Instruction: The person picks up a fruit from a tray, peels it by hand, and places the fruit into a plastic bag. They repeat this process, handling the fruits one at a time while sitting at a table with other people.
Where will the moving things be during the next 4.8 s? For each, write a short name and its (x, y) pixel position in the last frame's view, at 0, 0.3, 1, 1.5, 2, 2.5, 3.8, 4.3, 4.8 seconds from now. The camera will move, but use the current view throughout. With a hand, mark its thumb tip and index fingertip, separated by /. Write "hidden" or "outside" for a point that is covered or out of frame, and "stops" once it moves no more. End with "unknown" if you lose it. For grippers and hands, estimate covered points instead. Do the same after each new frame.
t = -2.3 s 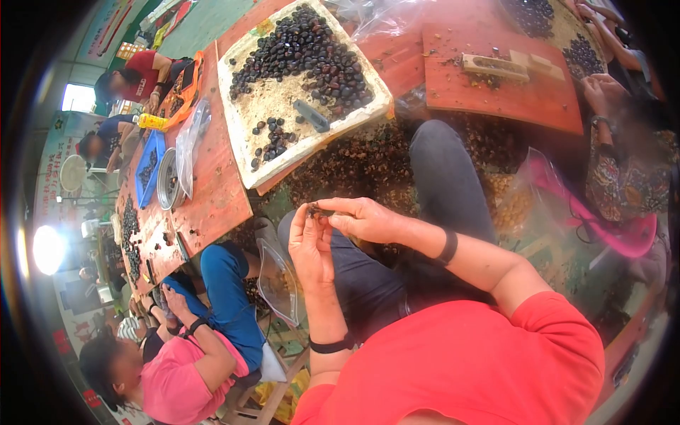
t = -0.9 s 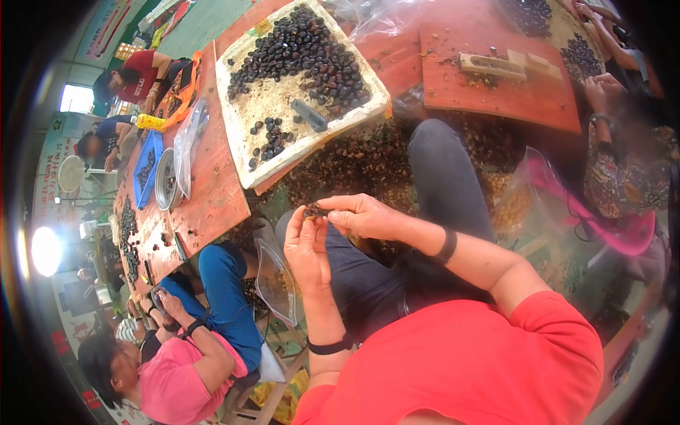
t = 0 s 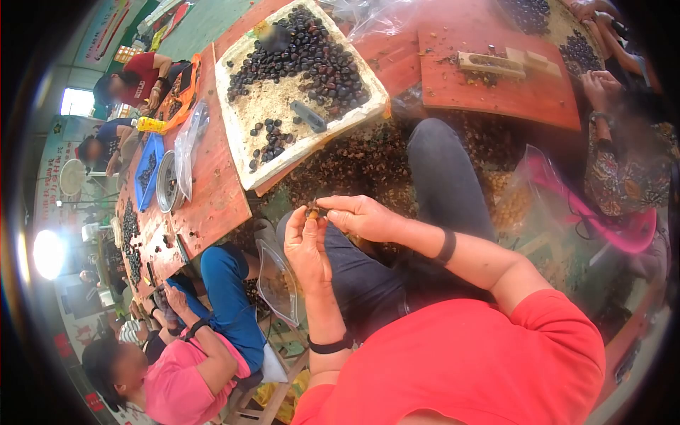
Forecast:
small knife with brass-colored handle: (328, 211) (326, 207) (332, 210) (331, 212) (332, 208) hidden (358, 188) (358, 187) (358, 176)
small dark-shelled fruit: hidden hidden hidden hidden hidden hidden hidden (266, 140) (300, 161)
left hand: (310, 220)/(304, 208) (307, 218)/(302, 203) (309, 215)/(308, 203) (312, 212)/(311, 203) (313, 212)/(312, 203) (300, 214)/(300, 202) (275, 140)/(270, 133) (273, 143)/(269, 136) (308, 166)/(299, 153)
right hand: (331, 214)/(317, 198) (334, 211)/(320, 199) (335, 218)/(326, 194) (333, 218)/(321, 201) (336, 213)/(324, 198) (342, 188)/(333, 175) (349, 192)/(356, 189) (348, 190)/(354, 186) (347, 182)/(351, 177)

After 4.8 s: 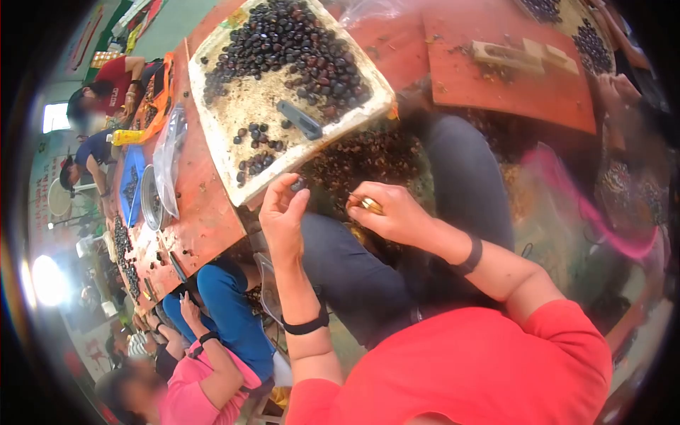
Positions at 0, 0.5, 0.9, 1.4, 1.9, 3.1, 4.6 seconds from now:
small knife with brass-colored handle: (369, 204) (373, 207) (373, 214) (362, 225) (366, 228) (361, 238) (356, 232)
small dark-shelled fruit: (296, 186) (344, 213) (334, 216) (333, 223) (335, 225) (324, 229) (331, 227)
left hand: (307, 191)/(294, 176) (352, 223)/(333, 202) (336, 225)/(323, 205) (333, 232)/(321, 215) (336, 233)/(325, 219) (323, 238)/(313, 220) (331, 235)/(323, 221)
right hand: (356, 213)/(360, 204) (359, 218)/(358, 208) (359, 223)/(357, 211) (361, 236)/(344, 213) (360, 236)/(343, 219) (360, 249)/(341, 222) (354, 242)/(339, 217)

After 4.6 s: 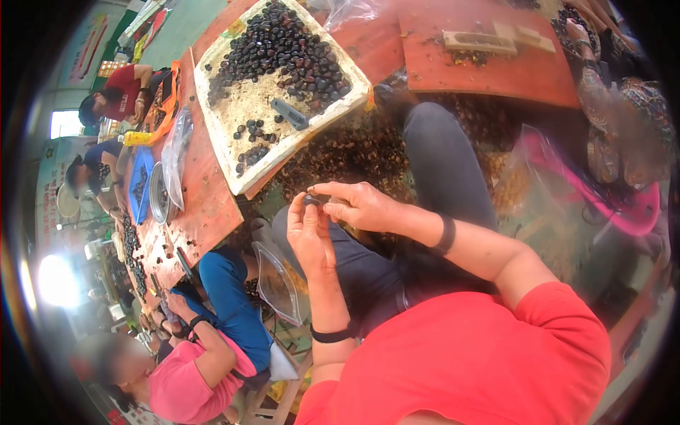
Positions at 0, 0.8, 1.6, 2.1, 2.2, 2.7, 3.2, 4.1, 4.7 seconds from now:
left hand: (310, 206)/(303, 194) (310, 208)/(304, 196) (306, 209)/(300, 197) (306, 210)/(300, 199) (306, 210)/(301, 199) (305, 211)/(297, 202) (308, 212)/(296, 206) (307, 212)/(301, 201) (301, 212)/(296, 210)
right hand: (328, 209)/(315, 188) (327, 212)/(312, 194) (323, 214)/(310, 194) (323, 211)/(307, 195) (323, 212)/(311, 197) (330, 185)/(321, 172) (324, 218)/(314, 200) stops

